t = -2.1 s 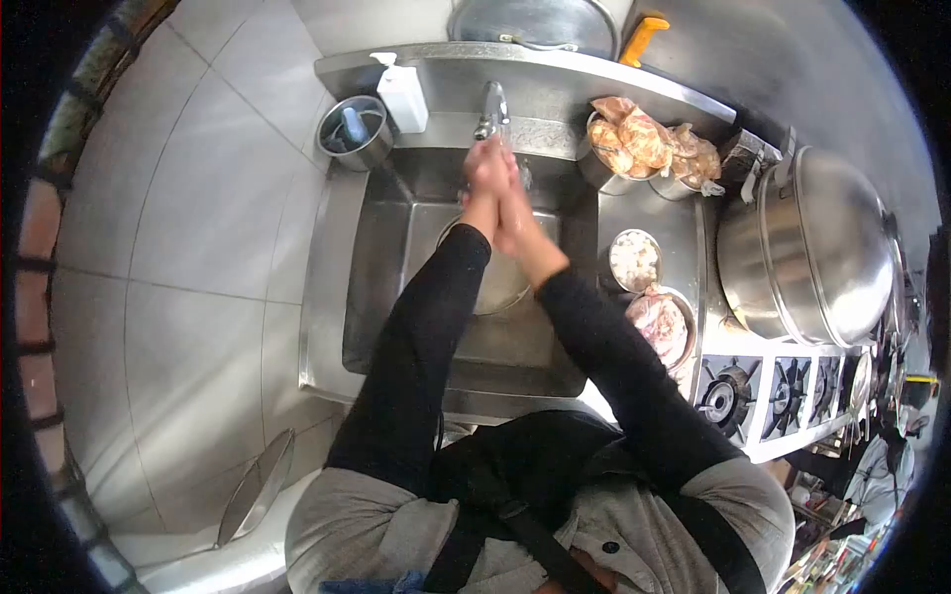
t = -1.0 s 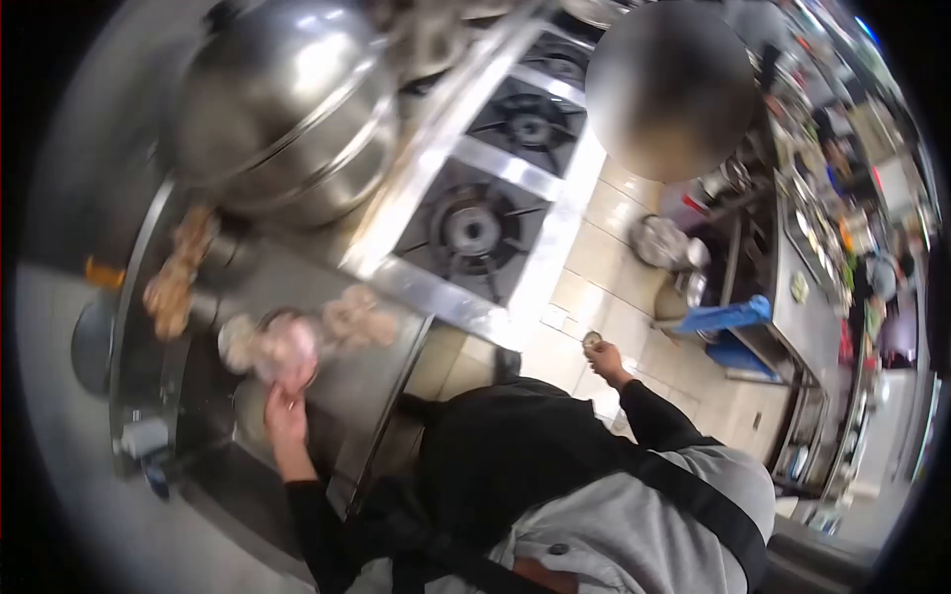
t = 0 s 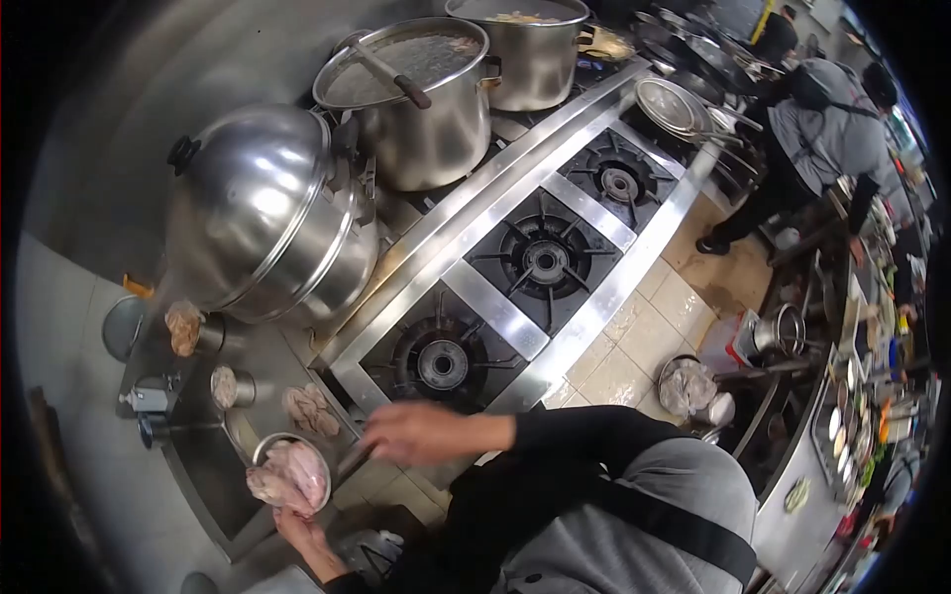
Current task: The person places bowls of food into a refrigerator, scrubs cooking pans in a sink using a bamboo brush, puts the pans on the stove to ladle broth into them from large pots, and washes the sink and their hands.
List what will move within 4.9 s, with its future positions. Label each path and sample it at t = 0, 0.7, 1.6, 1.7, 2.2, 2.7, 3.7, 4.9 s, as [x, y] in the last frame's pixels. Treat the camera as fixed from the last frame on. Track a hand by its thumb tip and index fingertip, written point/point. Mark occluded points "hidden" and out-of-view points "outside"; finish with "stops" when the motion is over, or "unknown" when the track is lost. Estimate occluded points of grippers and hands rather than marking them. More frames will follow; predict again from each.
steel pot of bagged raw meat: [291, 475] [501, 542] [641, 382] [642, 381] [686, 340] [702, 331] [714, 347] [579, 449]
left hand: [287, 498]/[282, 489] [495, 557]/[484, 554] [624, 418]/[615, 410] [627, 416]/[619, 408] [688, 372]/[673, 367] [708, 362]/[690, 359] [699, 377]/[698, 384] unknown
right hand: [389, 454]/[374, 446] [602, 406]/[606, 401] [708, 304]/[706, 302] [711, 290]/[711, 292] [692, 199]/[685, 201] [690, 200]/[684, 196] [712, 317]/[700, 323] [579, 417]/[571, 419]

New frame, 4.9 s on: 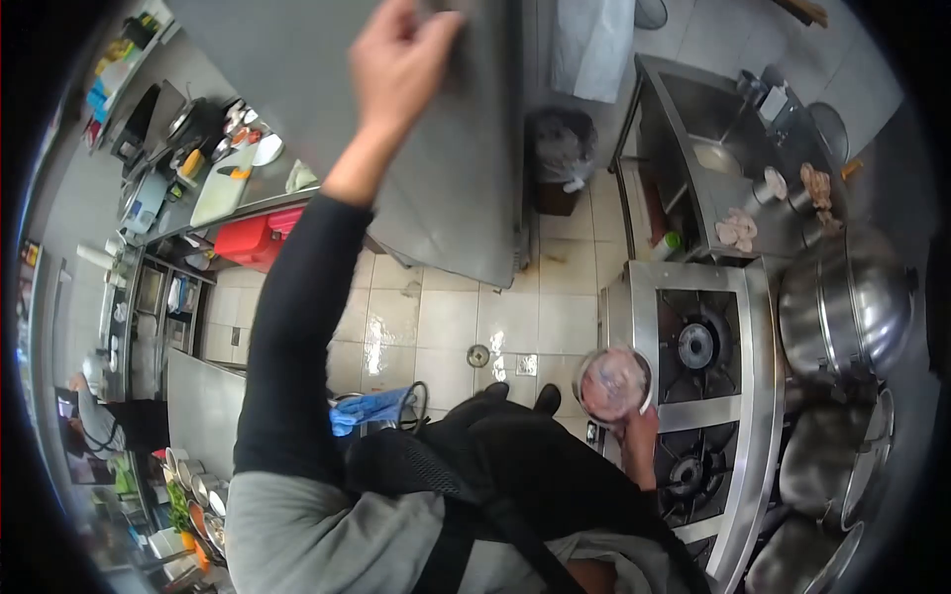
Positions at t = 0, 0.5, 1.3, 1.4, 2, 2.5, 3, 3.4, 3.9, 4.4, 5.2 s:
steel pot of bagged raw meat: [612, 386] [520, 261] [427, 242] [429, 244] [417, 302] [400, 296] [396, 207] [422, 113] [437, 114] stops
grey refrigerator door: [401, 134] [234, 293] [299, 233] stops
steel bowl of orange food pieces: hidden [427, 129] [427, 129] [427, 129] [427, 129] [427, 129] [452, 141] [507, 223] [484, 178] [421, 31] [431, 25]
left hand: [434, 14]/[426, 24] [159, 357]/[154, 349] [406, 258]/[400, 252] [407, 263]/[403, 256] [395, 317]/[400, 311] [382, 312]/[387, 306] [379, 229]/[386, 223] [417, 119]/[420, 116] [414, 123]/[418, 123] [369, 27]/[357, 10] [409, 39]/[394, 8]
right hand: [628, 408]/[631, 401] [544, 276]/[544, 270] [444, 230]/[442, 226] [444, 233]/[443, 227] [462, 95]/[475, 85] [449, 131]/[453, 133] [458, 146]/[460, 145] [522, 229]/[519, 225] [510, 171]/[503, 165] [437, 14]/[434, 21] unknown

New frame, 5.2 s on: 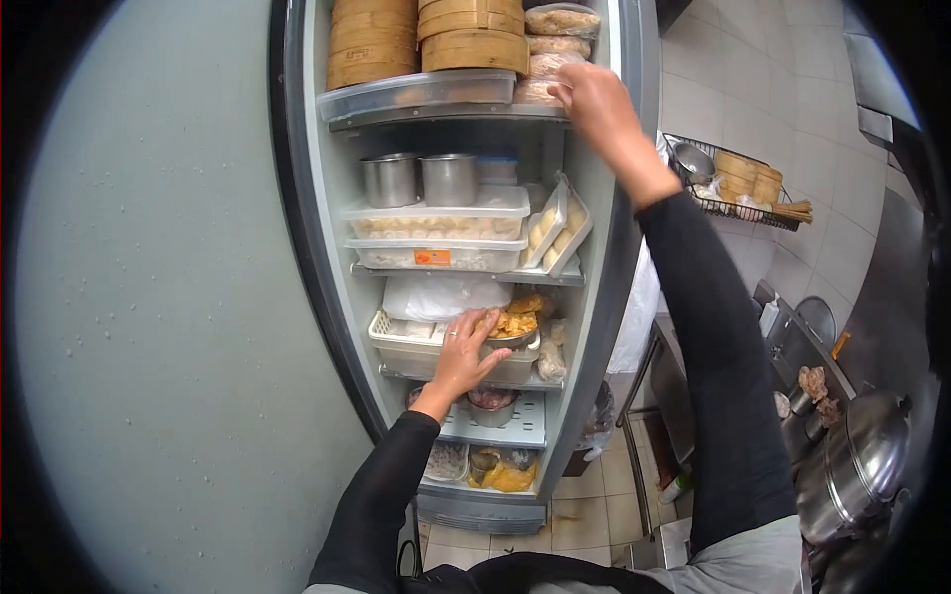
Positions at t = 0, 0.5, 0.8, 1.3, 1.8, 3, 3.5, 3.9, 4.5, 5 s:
small steel pot of white meat pieces: [782, 407] [782, 407] [782, 407] [782, 407] [782, 407] [782, 407] [782, 407] [779, 410] [766, 411] [693, 479]
grey refrigerator door: [171, 297] [171, 297] [171, 297] [171, 297] [236, 482] [500, 436] [530, 335] stops
left hand: [507, 352]/[496, 311] [491, 355]/[474, 312] [485, 354]/[469, 315] [404, 411]/[393, 394] outside [558, 572]/[565, 560] [752, 447]/[748, 450] [776, 407]/[772, 404] [759, 409]/[758, 399] [679, 486]/[677, 476]
right hand: [557, 93]/[565, 95] [556, 63]/[565, 52] [577, 75]/[579, 68] [494, 478]/[485, 464] [593, 557]/[598, 558] outside outside/[727, 592] [711, 560]/[714, 562] [761, 473]/[762, 473] [681, 457]/[674, 435]

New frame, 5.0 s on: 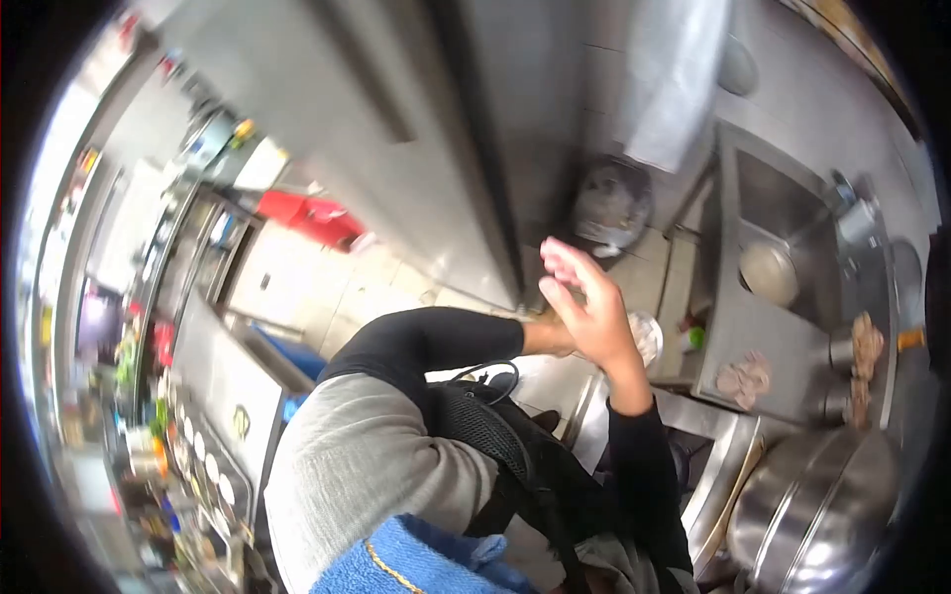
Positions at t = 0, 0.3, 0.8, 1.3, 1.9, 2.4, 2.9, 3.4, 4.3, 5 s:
small steel pot of white meat pieces: [640, 339] [453, 378] [379, 440] [370, 443] [434, 252] [495, 174] stops
grey refrigerator door: [349, 134] [356, 127] [331, 87] [309, 196] [287, 259] stops
left hand: [611, 335]/[619, 320] [433, 386]/[431, 377] [366, 451]/[360, 446] [356, 449]/[350, 445] [411, 271]/[406, 260] [475, 192]/[473, 190] [382, 292]/[385, 288] [398, 271]/[403, 265] [399, 251]/[405, 250] [407, 245]/[414, 244]
right hand: [545, 285]/[556, 246] [454, 223]/[484, 195] [401, 292]/[432, 288] [313, 425]/[319, 406] [467, 431]/[478, 420] [480, 443]/[490, 442] [458, 334]/[463, 336] [445, 202]/[450, 203] [436, 215]/[439, 211] [418, 210]/[425, 210]

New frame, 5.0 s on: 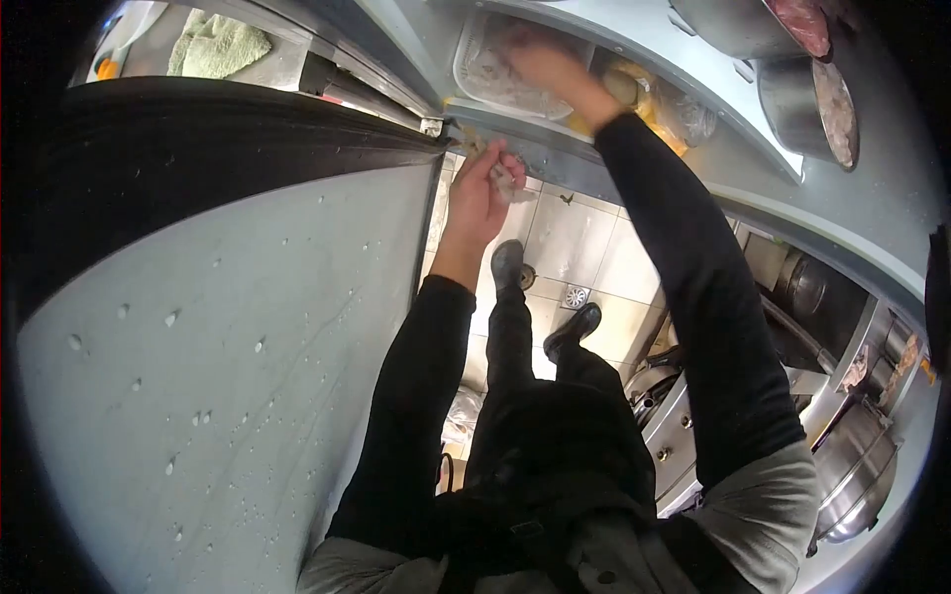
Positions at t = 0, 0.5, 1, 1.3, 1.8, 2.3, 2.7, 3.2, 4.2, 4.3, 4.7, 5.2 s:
grey refrigerator door: [215, 349] [215, 349] [215, 349] [215, 349] [215, 349] [215, 349] [114, 551] hidden hidden hidden hidden hidden
handful of raw shrimp: [493, 168] [489, 227] [680, 397] [693, 476] [717, 506] [653, 513] [496, 553] [594, 540] [223, 364] [128, 301] hidden hidden
left hand: [490, 152]/[505, 148] [465, 197]/[483, 191] [683, 419]/[686, 391] [670, 502]/[673, 478] [708, 513]/[711, 499] [661, 513]/[665, 505] [480, 553]/[497, 545] [610, 545]/[617, 525] [199, 336]/[221, 335] [109, 271]/[120, 267] unknown
right hand: [493, 56]/[500, 53] [519, 38]/[525, 42] [697, 346]/[661, 335] [737, 448]/[703, 448] [764, 517]/[716, 470] [723, 476]/[713, 465] [707, 429]/[705, 431] [640, 510]/[642, 502] [219, 281]/[223, 261] [212, 260]/[220, 246] [357, 211]/[368, 201] [448, 375]/[449, 385]

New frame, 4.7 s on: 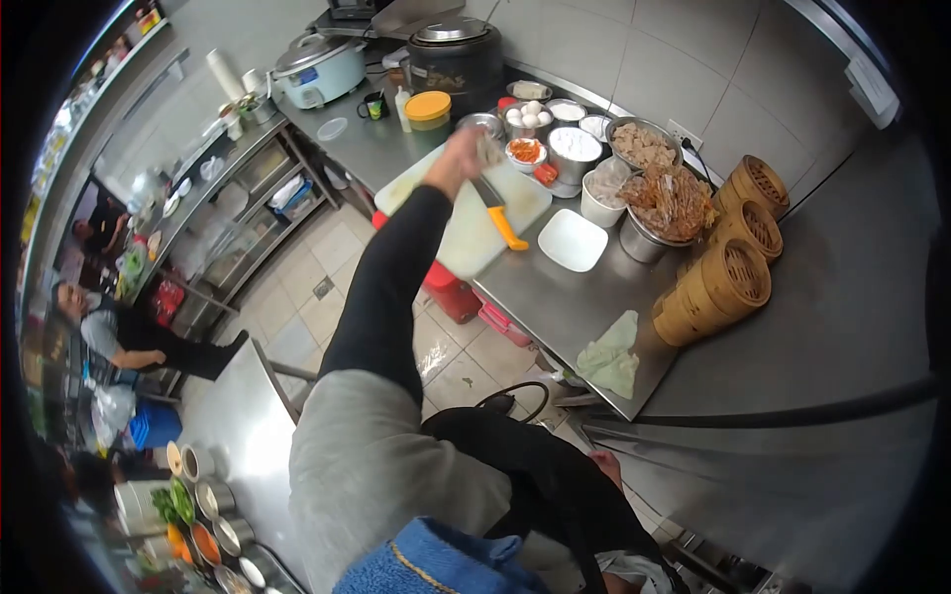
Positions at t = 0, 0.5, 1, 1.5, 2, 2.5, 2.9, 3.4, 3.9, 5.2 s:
crumpled pinkish cloth: outside outside outside outside outside outside [783, 593] outside [801, 589] [809, 588]
mesh strainer with black handle: [808, 515] [808, 515] [808, 515] [808, 515] [808, 515] [808, 515] [808, 515] [808, 515] [808, 515] [839, 511]
left hand: [484, 125]/[491, 133] [460, 341]/[455, 350] [562, 443]/[562, 427] [653, 561]/[668, 543] outside outside [775, 589]/outside [835, 530]/[833, 522] [852, 539]/[845, 544] [836, 489]/[836, 483]
right hand: [586, 456]/[590, 454] [548, 542]/[543, 547] outside outside outside outside [787, 592]/[788, 592] [785, 584]/outside [804, 576]/[802, 591] [857, 524]/[857, 520]

